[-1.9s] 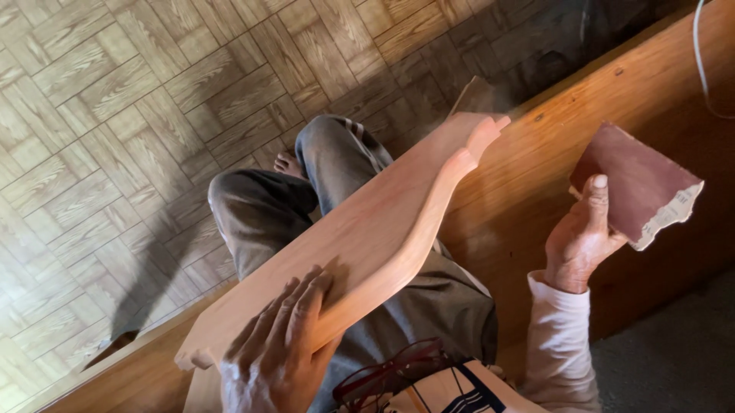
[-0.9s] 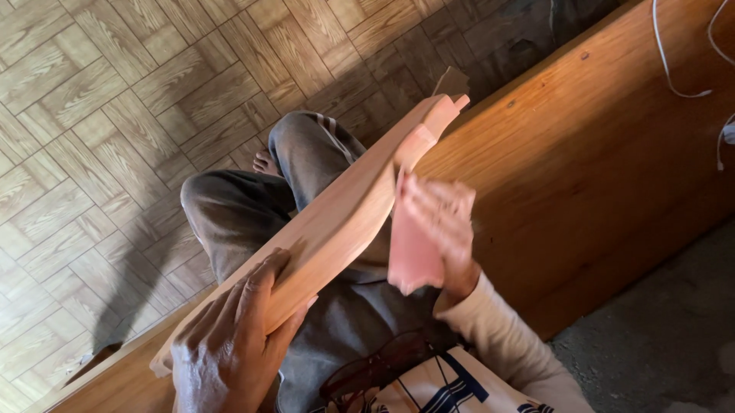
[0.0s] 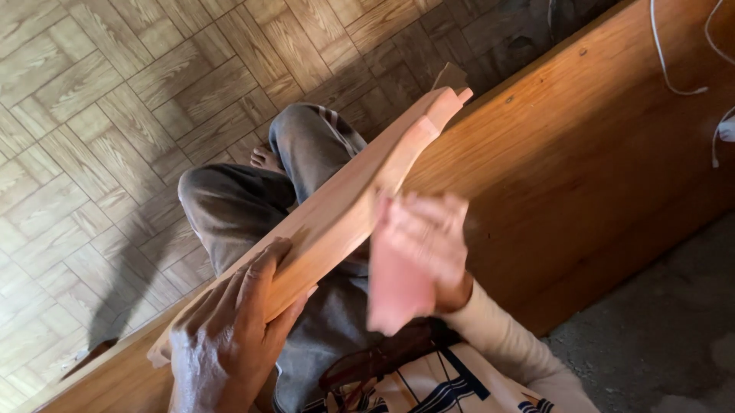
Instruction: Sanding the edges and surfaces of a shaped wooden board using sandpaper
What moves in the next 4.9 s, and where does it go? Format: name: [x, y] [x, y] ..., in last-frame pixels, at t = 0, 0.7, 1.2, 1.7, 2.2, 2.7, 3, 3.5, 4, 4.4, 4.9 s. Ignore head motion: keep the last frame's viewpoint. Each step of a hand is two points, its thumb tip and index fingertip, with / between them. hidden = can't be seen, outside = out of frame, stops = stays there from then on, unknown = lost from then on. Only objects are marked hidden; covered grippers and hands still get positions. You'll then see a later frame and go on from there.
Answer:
shaped wooden board: [322, 227] [314, 220] [316, 221] [314, 223] [299, 213] [284, 198] [283, 192] [284, 194] [288, 215] [298, 223] [315, 221]
reddish sandpaper sheet: [401, 270] [418, 201] [420, 197] [419, 197] [396, 195] [365, 197] [396, 185] [388, 161] [407, 172] [408, 197] [398, 252]
left hand: [308, 278]/[284, 244] [295, 272]/[273, 237] [301, 271]/[274, 241] [297, 276]/[271, 242] [284, 253]/[254, 232] [274, 235]/[235, 207] [267, 223]/[225, 205] [268, 225]/[221, 201] [289, 249]/[250, 232] [290, 256]/[259, 230] [296, 257]/[276, 229]
right hand: [389, 241]/[387, 227] [412, 182]/[420, 158] [408, 223]/[412, 160] [414, 226]/[417, 162] [383, 174]/[407, 180] [367, 171]/[370, 154] [370, 223]/[405, 141] [388, 132]/[393, 111] [395, 152]/[395, 135] [404, 237]/[402, 160] [397, 215]/[397, 208]

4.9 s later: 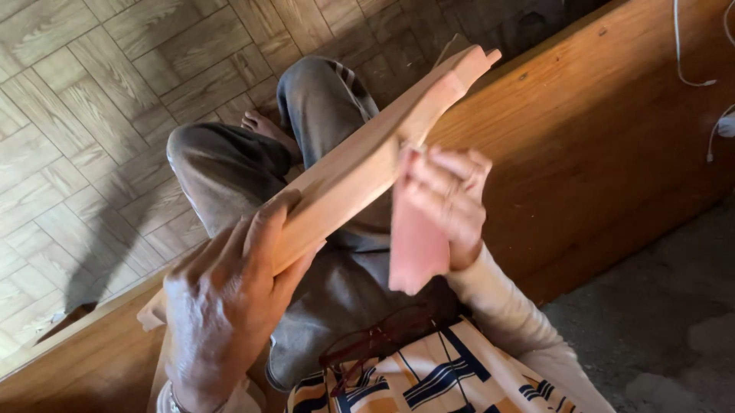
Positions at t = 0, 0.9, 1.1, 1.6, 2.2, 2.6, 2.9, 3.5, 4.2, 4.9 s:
shaped wooden board: [331, 193] [337, 217] [337, 216] [347, 220] [367, 219] [335, 216] [332, 179] [321, 153] [308, 161] [332, 179]
reddish sandpaper sheet: [417, 229] [502, 54] [513, 54] [537, 48] [542, 48] [545, 79] [538, 100] [515, 39] [508, 53] [506, 84]
left hand: [308, 230]/[289, 199] [330, 292]/[335, 258] [349, 306]/[333, 262] [349, 342]/[334, 290] [394, 381]/[402, 303] [318, 274]/[326, 242] [343, 196]/[340, 138] [308, 114]/[379, 89] [428, 123]/[374, 123] [413, 150]/[374, 174]
right hand: [417, 190]/[421, 182] [495, 81]/[475, 68] [509, 80]/[481, 63] [527, 83]/[495, 71] [531, 73]/[502, 72] [521, 88]/[494, 80] [511, 101]/[488, 90] [504, 45]/[489, 51] [491, 54]/[491, 39] [487, 86]/[465, 92]

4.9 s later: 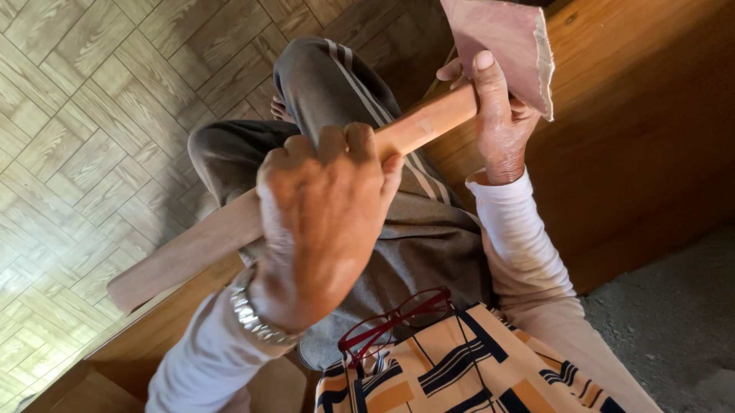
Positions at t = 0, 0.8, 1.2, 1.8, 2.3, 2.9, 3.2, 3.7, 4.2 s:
shaped wooden board: [310, 184] [310, 204] [319, 209] stops
reddish sandpaper sheet: [511, 48] [484, 33] [433, 282] [404, 280] [412, 281] [415, 263] [426, 215] [430, 215] [430, 209]
left hand: [398, 143]/[352, 176] [310, 250]/[258, 227] [315, 253]/[297, 223] [316, 255]/[307, 229] [317, 256]/[305, 228] [315, 254]/[306, 226] [320, 256]/[305, 226] [319, 255]/[307, 226] [310, 260]/[306, 230]
right hand: [484, 55]/[463, 63] [458, 12]/[460, 22] [422, 250]/[417, 251] [403, 247]/[393, 249] [400, 254]/[394, 254] [403, 238]/[393, 236] [415, 202]/[412, 184] [420, 196]/[414, 183] [424, 199]/[418, 180]

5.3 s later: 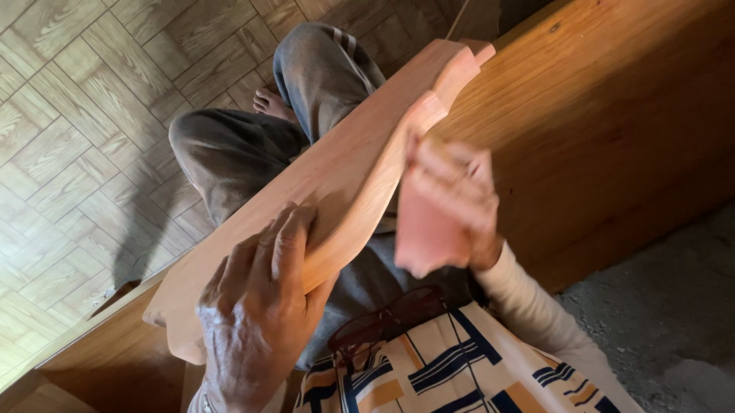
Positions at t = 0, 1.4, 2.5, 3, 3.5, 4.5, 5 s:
shaped wooden board: [326, 193] [289, 179] [271, 159] [268, 158] [263, 151] [253, 154] [252, 158]
reddish sandpaper sheet: [432, 218] [386, 158] [380, 140] [377, 134] [370, 133] [345, 168] [340, 205]
left hand: [329, 240]/[308, 209] [297, 205]/[247, 184] [290, 178]/[230, 169] [289, 177]/[228, 168] [265, 181]/[213, 143] [256, 188]/[212, 139] [264, 193]/[213, 149]
right hand: [407, 235]/[415, 174] [370, 126]/[369, 110] [375, 114]/[387, 81] [382, 99]/[391, 73] [373, 104]/[386, 82] [323, 137]/[339, 118] [310, 186]/[310, 153]

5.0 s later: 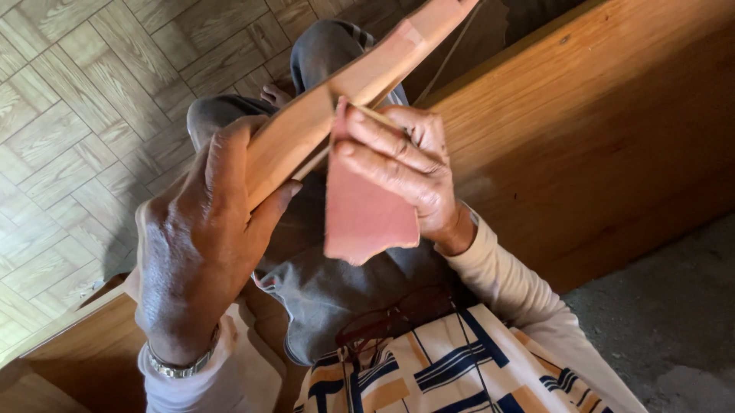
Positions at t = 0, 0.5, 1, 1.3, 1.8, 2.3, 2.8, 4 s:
shaped wooden board: [287, 143] [293, 146] [312, 162] [320, 170] [327, 174] [327, 179] [318, 180] [320, 136]
reddish sandpaper sheet: [370, 195] [376, 207] [401, 192] [424, 174] [423, 209] [421, 225] [572, 126] [639, 72]
left hand: [294, 180]/[252, 131] [297, 186]/[257, 143] [308, 196]/[276, 150] [296, 203]/[294, 160] [299, 209]/[302, 164] [307, 213]/[310, 172] [320, 225]/[324, 195] [322, 196]/[367, 148]
right hand: [339, 175]/[346, 141] [354, 168]/[358, 145] [374, 183]/[384, 134] [394, 203]/[408, 130] [398, 211]/[400, 169] [405, 220]/[400, 176] [538, 113]/[539, 69] [579, 66]/[632, 35]

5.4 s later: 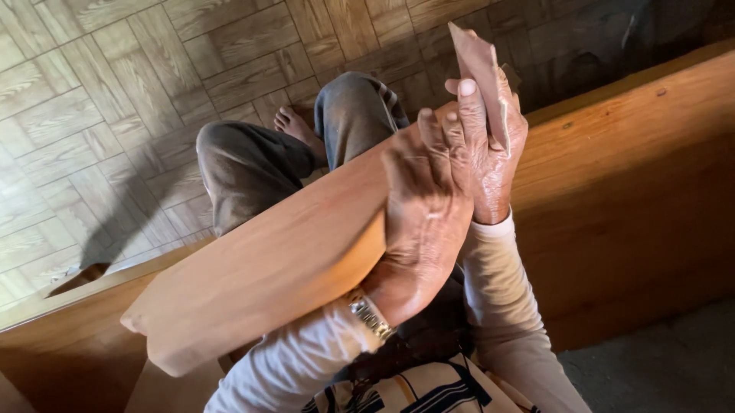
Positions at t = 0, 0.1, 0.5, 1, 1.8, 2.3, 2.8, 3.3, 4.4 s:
shaped wooden board: [308, 250] [309, 250] [317, 238] [334, 240] [333, 245] [339, 244] stops
reddish sandpaper sheet: [482, 83] [484, 82] [486, 73] [498, 94] [428, 369] [436, 291] [443, 261] [422, 305] [408, 321]
left hand: [443, 163]/[441, 129] [455, 166]/[457, 113] [461, 262]/[491, 220] [342, 325]/[320, 274] [296, 299]/[303, 267] [294, 302]/[306, 272] [290, 300]/[308, 271] [314, 313]/[308, 273] [306, 301]/[307, 268]
right hand: [472, 83]/[461, 45] [470, 85]/[463, 58] [472, 78]/[454, 68] [484, 95]/[465, 50] [400, 290]/[413, 337] [424, 270]/[423, 255] [436, 243]/[439, 218] [410, 281]/[408, 276] [400, 290]/[397, 286]

